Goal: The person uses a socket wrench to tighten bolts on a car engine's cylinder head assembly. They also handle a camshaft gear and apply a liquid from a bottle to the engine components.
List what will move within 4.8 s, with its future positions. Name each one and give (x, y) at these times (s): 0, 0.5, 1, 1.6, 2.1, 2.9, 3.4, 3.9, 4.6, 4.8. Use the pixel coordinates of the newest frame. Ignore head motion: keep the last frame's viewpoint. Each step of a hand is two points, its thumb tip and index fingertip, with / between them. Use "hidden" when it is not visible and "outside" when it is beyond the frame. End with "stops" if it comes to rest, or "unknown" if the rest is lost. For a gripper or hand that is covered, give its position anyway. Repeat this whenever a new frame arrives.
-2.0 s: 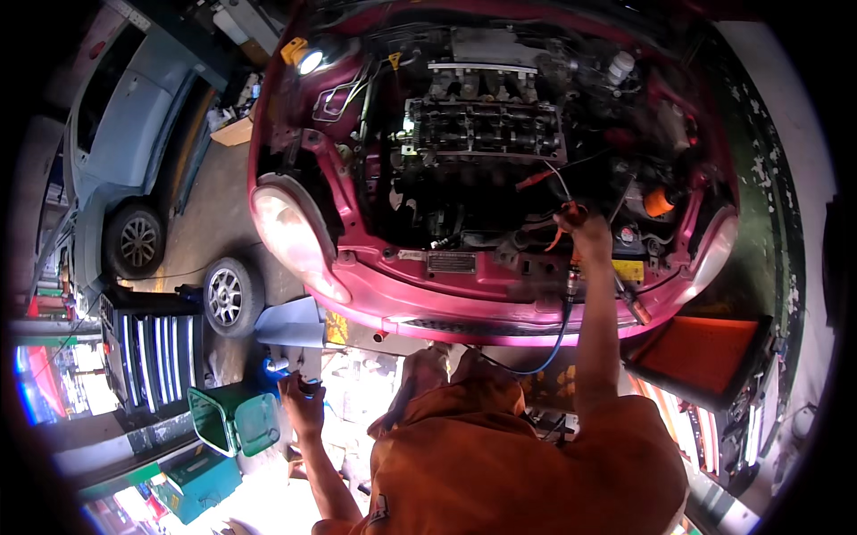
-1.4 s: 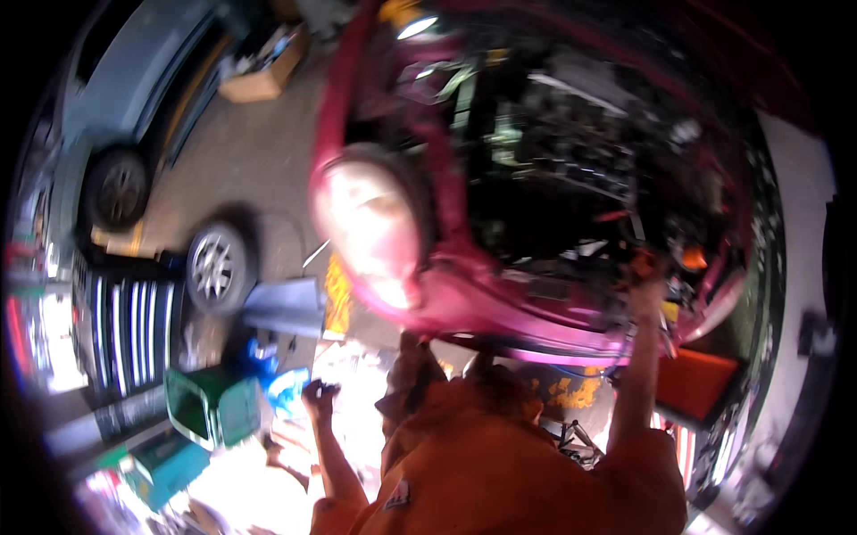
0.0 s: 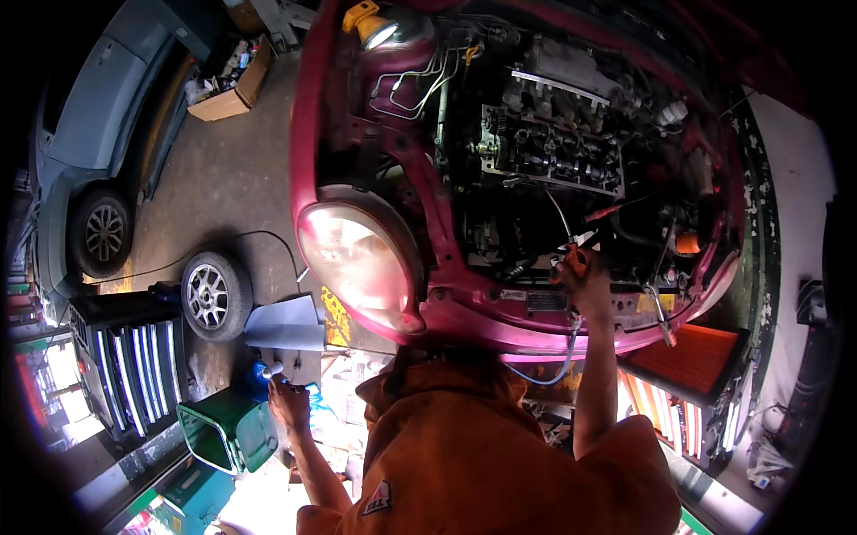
orange air blow gun: (576, 258) (562, 257) (557, 257) (616, 253) (644, 261) (628, 247) stops
camshaft bearing cap with bolts: (291, 389) (294, 382) (298, 381) (335, 392) (322, 395) (304, 389) (325, 342) (504, 339) (550, 333) (533, 321)
left hand: (298, 383)/(279, 373) (308, 383)/(286, 368) (323, 387)/(310, 380) (344, 391)/(338, 395) (330, 394)/(326, 398) (310, 385)/(303, 388) (349, 356)/(328, 330) (514, 380)/(499, 343) (555, 375)/(539, 333) (538, 364)/(523, 320)
right hand: (560, 264)/(574, 251) (547, 265)/(565, 249) (545, 265)/(563, 245) (605, 255)/(611, 247) (633, 257)/(647, 249) (633, 280)/(638, 280) (599, 300)/(606, 291) (563, 324)/(568, 313) (607, 306)/(609, 298) (590, 324)/(593, 315)

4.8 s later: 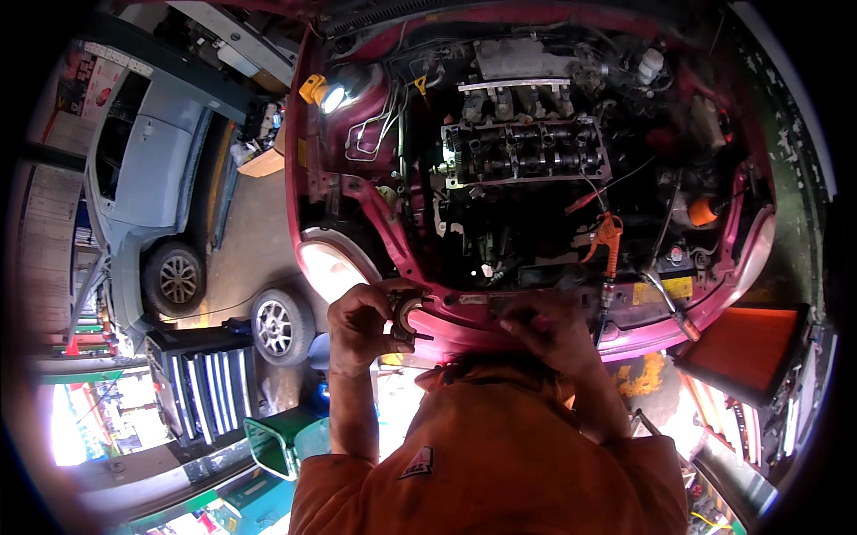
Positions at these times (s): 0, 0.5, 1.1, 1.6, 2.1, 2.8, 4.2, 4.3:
orange air blow gun: (608, 233) (608, 233) (631, 255) (508, 165) (487, 187) (485, 186) (480, 176) (479, 177)
camshaft bearing cap with bolts: (402, 317) (406, 257) (365, 214) (293, 312) (283, 359) (283, 359) (289, 351) (289, 351)
left hand: (412, 355)/(389, 315) (415, 276)/(404, 249) (374, 236)/(352, 217) (312, 320)/(288, 311) (297, 358)/(281, 357) (298, 359)/(280, 361) (302, 352)/(284, 353) (303, 352)/(284, 352)
right hand: (508, 322)/(512, 312) (524, 311)/(529, 303) (618, 272)/(633, 270) (502, 186)/(515, 179) (493, 208)/(504, 199) (492, 205)/(500, 197) (489, 195)/(497, 187) (487, 197)/(496, 188)

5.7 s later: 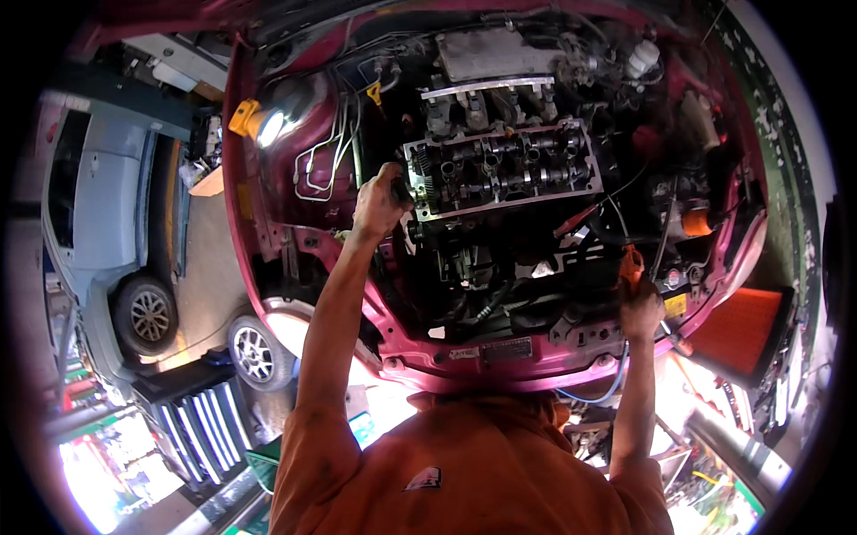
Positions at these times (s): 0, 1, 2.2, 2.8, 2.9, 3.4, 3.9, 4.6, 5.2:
camshaft bearing cap with bolts: (400, 191) (410, 196) (361, 245) (364, 212) (355, 208) (329, 187) stops
orange oil can with black spout: (695, 223) (695, 223) (695, 223) (700, 226) (699, 226) (613, 231) (457, 267) stops
left hand: (408, 207)/(398, 172) (418, 214)/(415, 180) (350, 246)/(348, 212) (375, 234)/(369, 189) (375, 226)/(364, 182) (340, 208)/(326, 166) stops
right hand: (623, 280)/(637, 285) (629, 289)/(641, 290) (627, 292)/(641, 289) (704, 259)/(730, 248) (706, 241)/(738, 225) (631, 228)/(651, 185) (457, 268)/(452, 231) stops

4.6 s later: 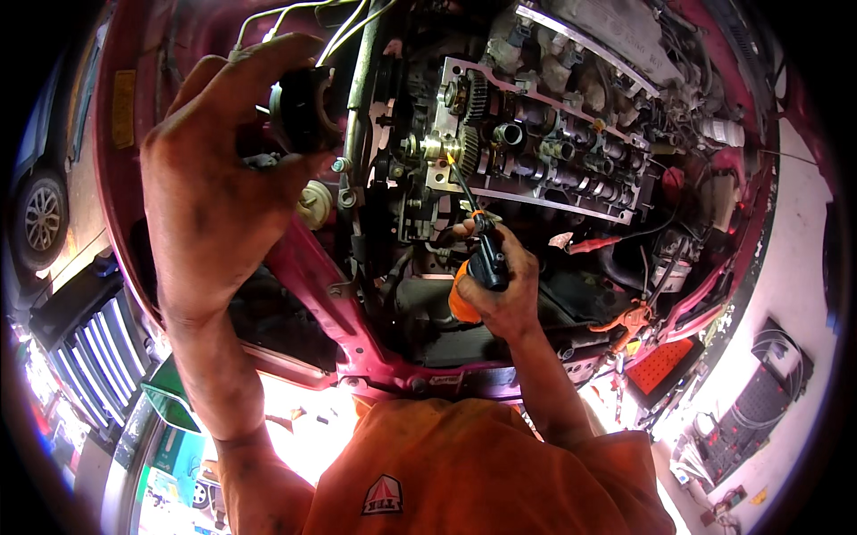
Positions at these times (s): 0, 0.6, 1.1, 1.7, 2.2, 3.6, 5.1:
camshaft bearing cap with bolts: (303, 110) (303, 109) (445, 150) (435, 138) (411, 114) (440, 135) (437, 145)
orange oil can with black spout: (473, 289) (472, 290) (584, 324) (608, 342) (471, 274) (521, 314) (668, 279)
left hand: (313, 157)/(311, 42) (309, 157)/(315, 48) (424, 173)/(457, 107) (420, 165)/(440, 108) (395, 139)/(413, 78) (427, 164)/(446, 105) (375, 121)/(394, 78)
right hand: (462, 277)/(473, 230) (466, 279)/(476, 225) (579, 326)/(613, 266) (604, 350)/(635, 297) (460, 285)/(486, 232) (526, 309)/(537, 282) (681, 280)/(693, 284)

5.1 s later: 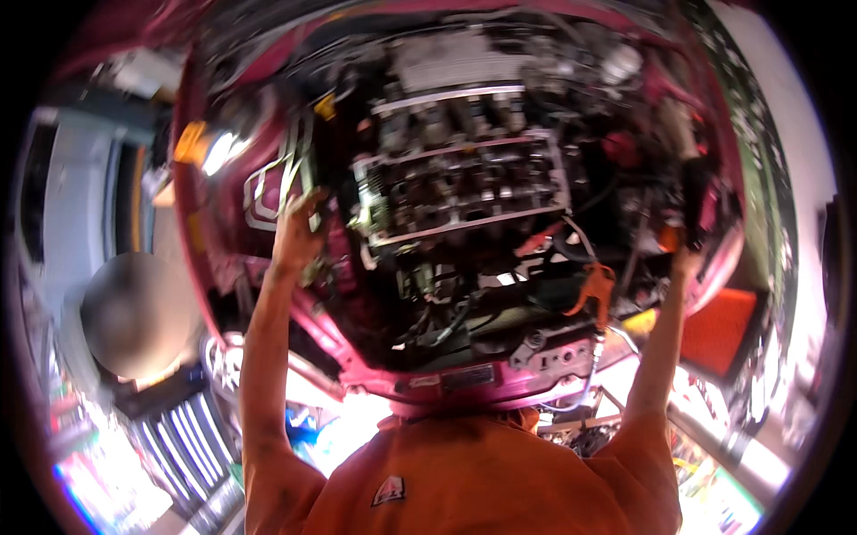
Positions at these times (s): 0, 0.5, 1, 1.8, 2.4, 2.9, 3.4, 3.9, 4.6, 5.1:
socket wrench with long extension: (619, 328) hidden hidden hidden hidden hidden hidden hidden (613, 276) (708, 299)
left hand: (324, 219)/(322, 193) (212, 186)/(209, 193) unknown
right hand: (682, 229)/(701, 225) (486, 209)/(480, 199) (383, 205)/(383, 198) (386, 204)/(383, 200) (381, 211)/(383, 207) (385, 219)/(377, 209) (392, 231)/(385, 222) (400, 289)/(413, 286) (610, 310)/(620, 300) (692, 346)/(700, 315)

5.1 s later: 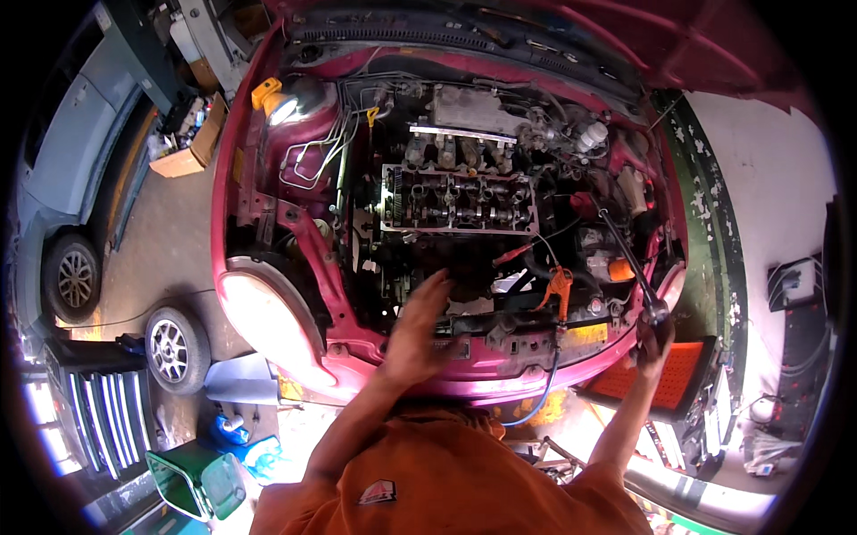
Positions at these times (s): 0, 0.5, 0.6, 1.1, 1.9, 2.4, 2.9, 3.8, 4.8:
socket wrench with long extension: (653, 308) (532, 202) (510, 185) (477, 139) (447, 145) (447, 125) (454, 131) (441, 123) (451, 121)
left hand: (463, 334)/(451, 282) (506, 186)/(487, 201) (485, 172)/(470, 189) (455, 156)/(448, 164) (469, 132)/(463, 126) (457, 136)/(452, 133) (468, 140)/(465, 133) (466, 135)/(464, 125) (447, 141)/(448, 140)
right hand: (642, 324)/(646, 304) (548, 219)/(555, 206) (520, 199)/(529, 184) (504, 160)/(500, 122) (393, 156)/(398, 155) (425, 108)/(431, 99) (446, 109)/(444, 106) (396, 105)/(400, 72) (443, 135)/(446, 100)

